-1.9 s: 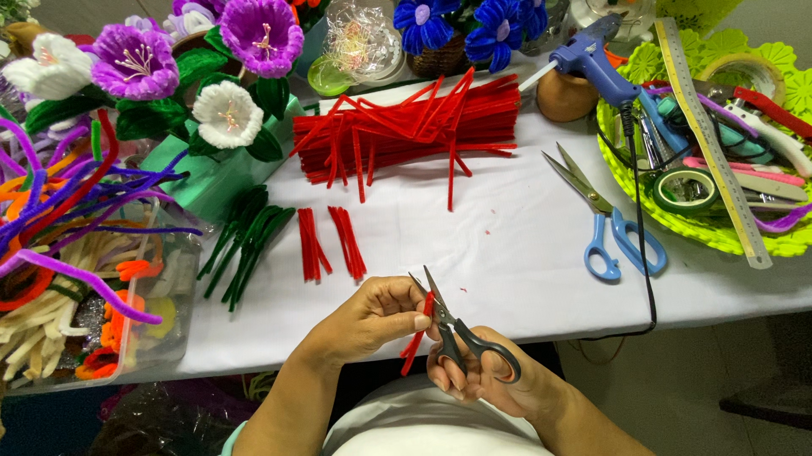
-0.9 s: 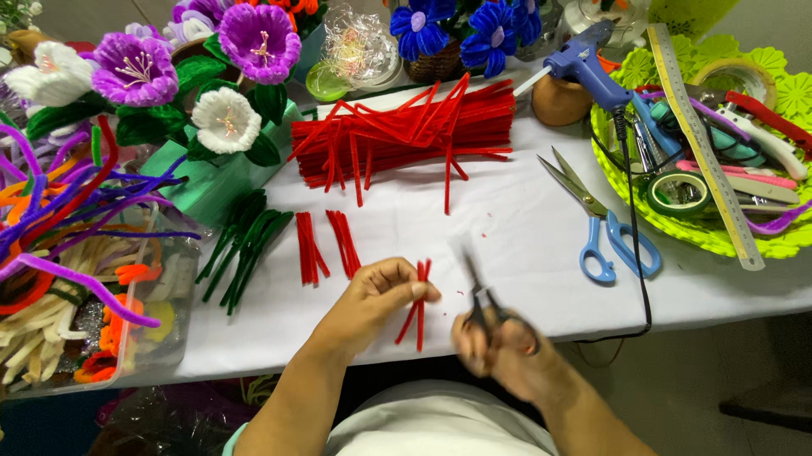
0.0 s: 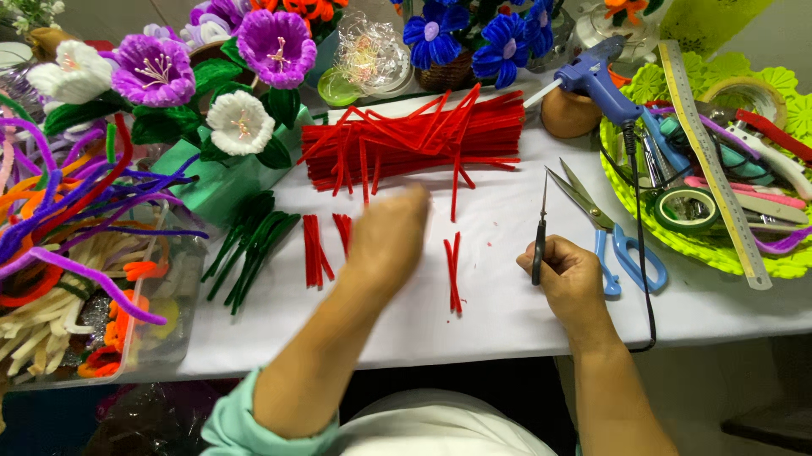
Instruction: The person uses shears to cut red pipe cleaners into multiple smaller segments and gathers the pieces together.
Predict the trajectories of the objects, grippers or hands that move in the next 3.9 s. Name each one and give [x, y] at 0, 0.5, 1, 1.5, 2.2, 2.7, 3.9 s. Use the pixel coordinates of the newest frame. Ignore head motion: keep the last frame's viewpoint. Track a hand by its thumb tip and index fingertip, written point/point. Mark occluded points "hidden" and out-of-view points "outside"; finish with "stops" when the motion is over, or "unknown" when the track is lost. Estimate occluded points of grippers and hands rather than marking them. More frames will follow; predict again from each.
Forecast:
black-handled scissors: [540, 234] [540, 231] [539, 231] [537, 231] [538, 232] [537, 232] [449, 327]
red pipe cleaner: hidden [393, 117] [402, 70] [422, 64] [423, 33] [436, 62] [377, 291]
left hand: [417, 209]/[417, 211] [394, 108]/[397, 124] [365, 75]/[371, 74] [377, 60]/[390, 81] [396, 30]/[400, 44] [428, 66]/[443, 70] [351, 305]/[346, 302]
right hand: [516, 254]/[524, 262] [522, 257]/[529, 262] [520, 256]/[528, 261] [520, 257]/[525, 259] [518, 257]/[526, 261] [518, 258]/[527, 262] [472, 361]/[436, 383]

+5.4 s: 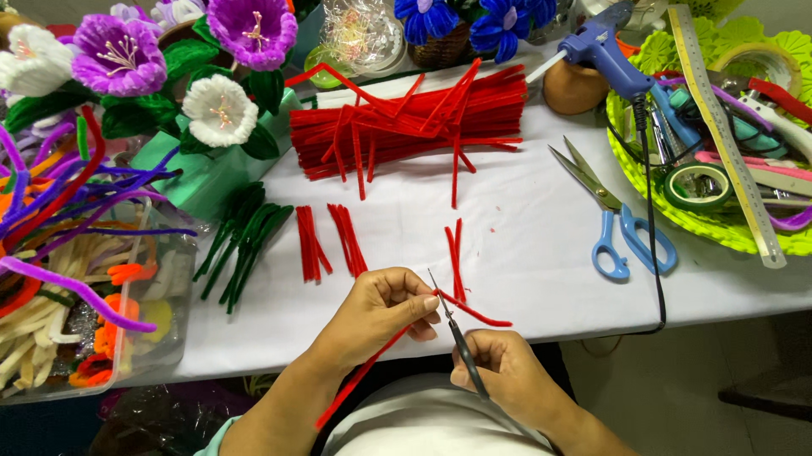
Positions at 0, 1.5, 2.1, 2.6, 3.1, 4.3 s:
black-handled scissors: [458, 337] [462, 322] [480, 310] [473, 291] [507, 286] [482, 360]
red pipe cleaner: [393, 339] [402, 329] [400, 311] [451, 313] [470, 317] [421, 278]
left hand: [438, 301]/[434, 306] [439, 278]/[438, 289] [409, 233]/[413, 243] [424, 248]/[432, 253] [416, 305]/[429, 292] [414, 293]/[419, 281]
right hand: [449, 373]/[468, 378] [465, 348]/[463, 361] [468, 325]/[442, 321] [444, 327]/[464, 290] [470, 309]/[491, 288] [466, 398]/[457, 371]

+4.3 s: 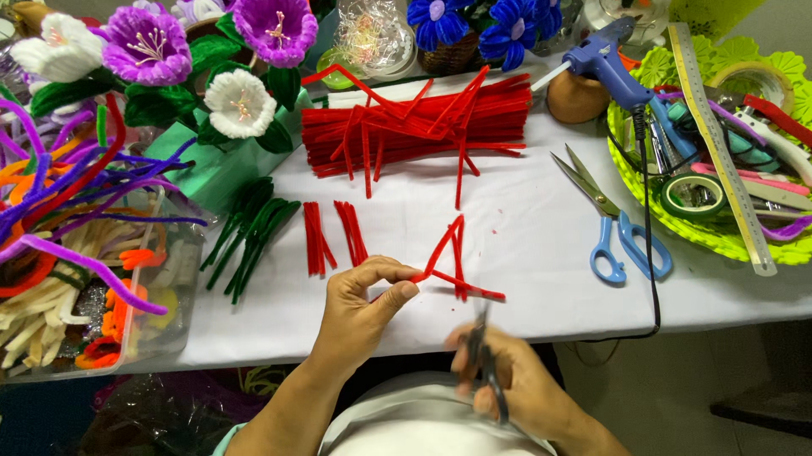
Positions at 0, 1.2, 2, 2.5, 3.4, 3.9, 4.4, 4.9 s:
black-handled scissors: [481, 355] [464, 344] [463, 329] [471, 325] [538, 231] stops
red pipe cleaner: [425, 272] [439, 307] [439, 290] [404, 305] [418, 303] [417, 265] [430, 256] [438, 252]
short red pipe cleaner piece: [468, 286] [468, 286] [468, 286] [468, 286] [468, 286] [464, 293] [480, 246] [468, 246]
left hand: [418, 286]/[422, 276] [442, 320]/[440, 309] [444, 284]/[443, 297] [424, 268]/[425, 276] [417, 275]/[412, 245] [417, 241]/[409, 208] [431, 233]/[424, 199] [404, 253]/[406, 225]
right hand: [465, 392]/[456, 366] [455, 389]/[467, 383] [452, 355]/[477, 369] [480, 370]/[465, 375] [535, 265]/[532, 261] [482, 305]/[483, 301] [488, 271]/[492, 260] [448, 265]/[469, 246]

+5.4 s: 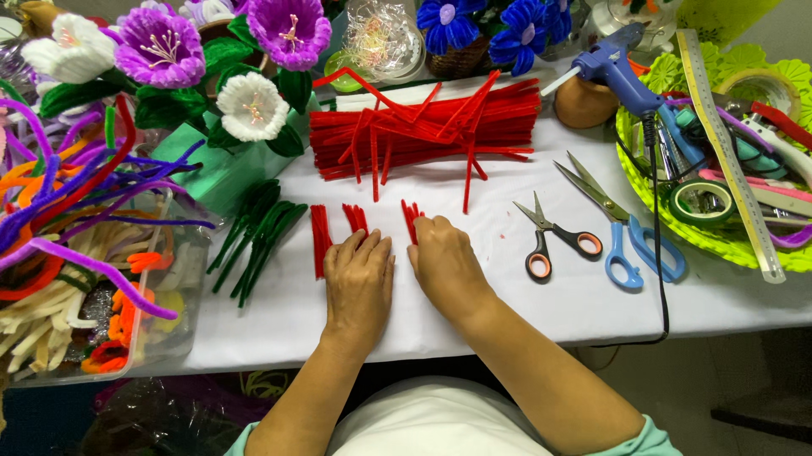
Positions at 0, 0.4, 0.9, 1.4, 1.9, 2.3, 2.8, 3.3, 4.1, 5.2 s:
black-handled scissors: [549, 233] [549, 233] [549, 233] [548, 240] [553, 252] [493, 338] [481, 331] [486, 332] [484, 324] [588, 283]
red pipe cleaner: [377, 94] [377, 94] [373, 86] [409, 75] [466, 99] [432, 253] [436, 291] [438, 312] [406, 320] [478, 354]
left hand: [391, 256]/[390, 243] [390, 219]/[394, 204] [393, 110]/[399, 112] [401, 76]/[389, 77] [463, 121]/[464, 106] [463, 249]/[461, 241] [463, 284]/[464, 279] [466, 294]/[472, 293] [462, 293]/[467, 290] [470, 362]/[472, 349]
right hand: [417, 247]/[421, 231] [412, 224]/[418, 204] [534, 262]/[569, 231] [550, 265]/[575, 252] [564, 271]/[575, 263] [494, 386]/[486, 363] [489, 376]/[478, 384] [489, 365]/[508, 381] [488, 355]/[503, 369] [550, 298]/[579, 278]

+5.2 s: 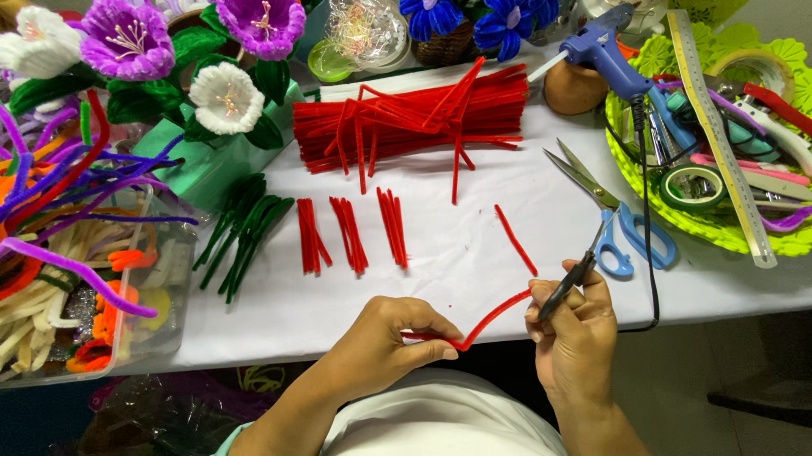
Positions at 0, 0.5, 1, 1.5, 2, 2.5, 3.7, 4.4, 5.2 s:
black-handled scissors: [577, 272] [499, 359] [480, 338] [481, 330] [480, 326] [481, 325] [549, 213] [472, 232] [452, 190]
red pipe cleaner: [464, 346] [438, 277] [462, 291] [462, 289] [462, 286] [462, 285] [449, 239] [430, 222] [430, 222]
short red pipe cleaner piece: [515, 239] [515, 239] [515, 239] [515, 239] [515, 239] [515, 239] [515, 239] [456, 220] [436, 220]
left hand: [457, 354]/[460, 341] [436, 286]/[437, 281] [463, 293]/[463, 301] [465, 290]/[464, 298] [464, 287]/[463, 294] [462, 285]/[463, 294] [444, 206]/[439, 204] [427, 256]/[419, 223] [449, 283]/[431, 243]
right hand: [539, 288]/[568, 267] [485, 408]/[478, 381] [478, 386]/[475, 376] [474, 357]/[491, 373] [473, 349]/[491, 370] [473, 347]/[494, 371] [551, 250]/[568, 222] [488, 255]/[494, 230] [452, 215]/[464, 200]

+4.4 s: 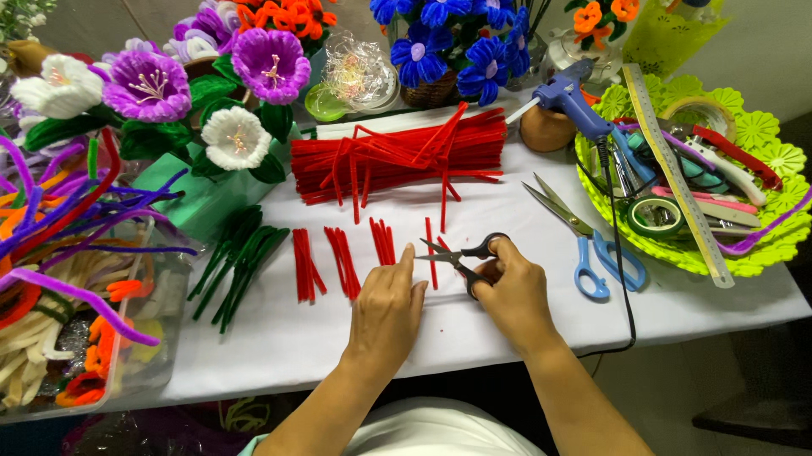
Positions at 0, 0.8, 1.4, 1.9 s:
black-handled scissors: [461, 260] [441, 220] [473, 123] [452, 148]
short red pipe cleaner piece: [447, 248] [427, 249] stops
left hand: [420, 282]/[412, 251] [441, 308]/[423, 270] [388, 181]/[388, 162] [409, 176]/[410, 160]
right hand: [476, 281]/[481, 258] [442, 244]/[454, 230] [456, 143]/[479, 132] [444, 177]/[458, 161]

